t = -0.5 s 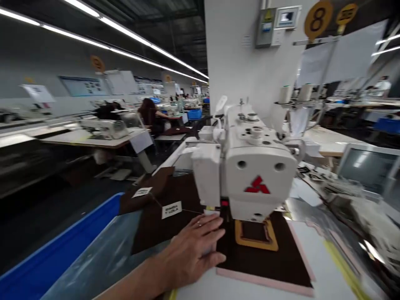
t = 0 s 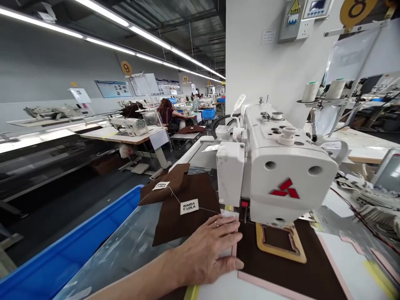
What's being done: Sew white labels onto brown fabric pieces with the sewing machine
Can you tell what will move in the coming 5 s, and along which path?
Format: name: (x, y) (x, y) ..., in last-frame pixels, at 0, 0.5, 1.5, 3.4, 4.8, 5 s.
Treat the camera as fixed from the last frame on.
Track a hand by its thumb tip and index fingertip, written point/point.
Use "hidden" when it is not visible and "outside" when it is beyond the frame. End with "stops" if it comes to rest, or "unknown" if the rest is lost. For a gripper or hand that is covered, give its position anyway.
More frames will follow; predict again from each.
brown fabric piece: (284, 258) (282, 267) (277, 262) hidden (283, 247) (290, 263)
white printed label: hidden hidden hidden outside hidden (286, 242)
left hand: (244, 269)/(243, 236) (260, 267)/(259, 258) (263, 262)/(267, 246) unknown

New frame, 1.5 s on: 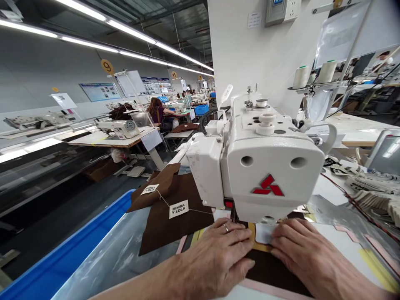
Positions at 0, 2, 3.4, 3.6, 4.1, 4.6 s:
brown fabric piece: (269, 262) hidden (274, 246) (283, 262) (276, 262) (275, 262)
white printed label: hidden outside hidden (280, 238) (271, 234) (266, 233)
right hand: (275, 244)/(276, 249) outside unknown

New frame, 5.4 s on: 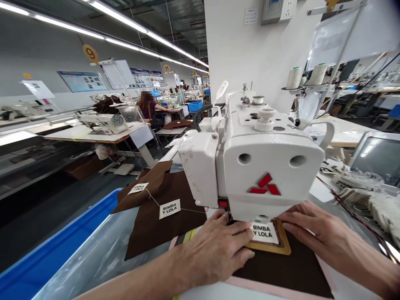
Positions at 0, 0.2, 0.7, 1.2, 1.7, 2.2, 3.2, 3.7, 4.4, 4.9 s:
brown fabric piece: (275, 260) (271, 261) (263, 260) (255, 259) (254, 259) (255, 261) (250, 258) (251, 260) (247, 241) (253, 242)
white printed label: (263, 232) (264, 231) (262, 232) (256, 231) (254, 232) (254, 230) (254, 231) (254, 232) (257, 227) (259, 223)
left hand: (254, 254)/(254, 242) (254, 254)/(258, 240) (253, 256)/(256, 244) (246, 250)/(253, 239) (249, 256)/(254, 235) (250, 257)/(256, 239) (236, 268)/(240, 238) (236, 266)/(240, 239) (232, 245)/(236, 226) (230, 247)/(235, 227)
right hand: (285, 225)/(275, 223) (281, 231)/(275, 232) (273, 236)/(267, 237) (263, 259)/(254, 234) (264, 262)/(252, 236) (265, 262)/(251, 238) (265, 262)/(250, 237) (267, 260)/(252, 236) (264, 242)/(257, 232) (278, 246)/(268, 224)

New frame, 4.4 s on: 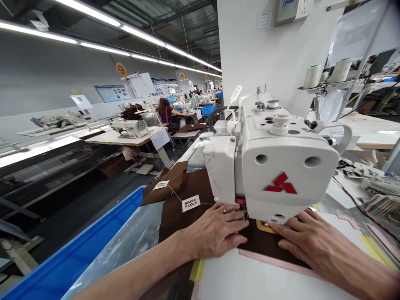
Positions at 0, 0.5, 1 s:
brown fabric piece: (262, 239) (268, 240) (254, 250)
white printed label: (272, 227) (275, 223) (255, 227)
left hand: (247, 241)/(251, 225) (246, 243)/(250, 225) (238, 258)/(241, 233)
right hand: (279, 241)/(272, 231) (295, 247)/(284, 224) (278, 269)/(266, 241)

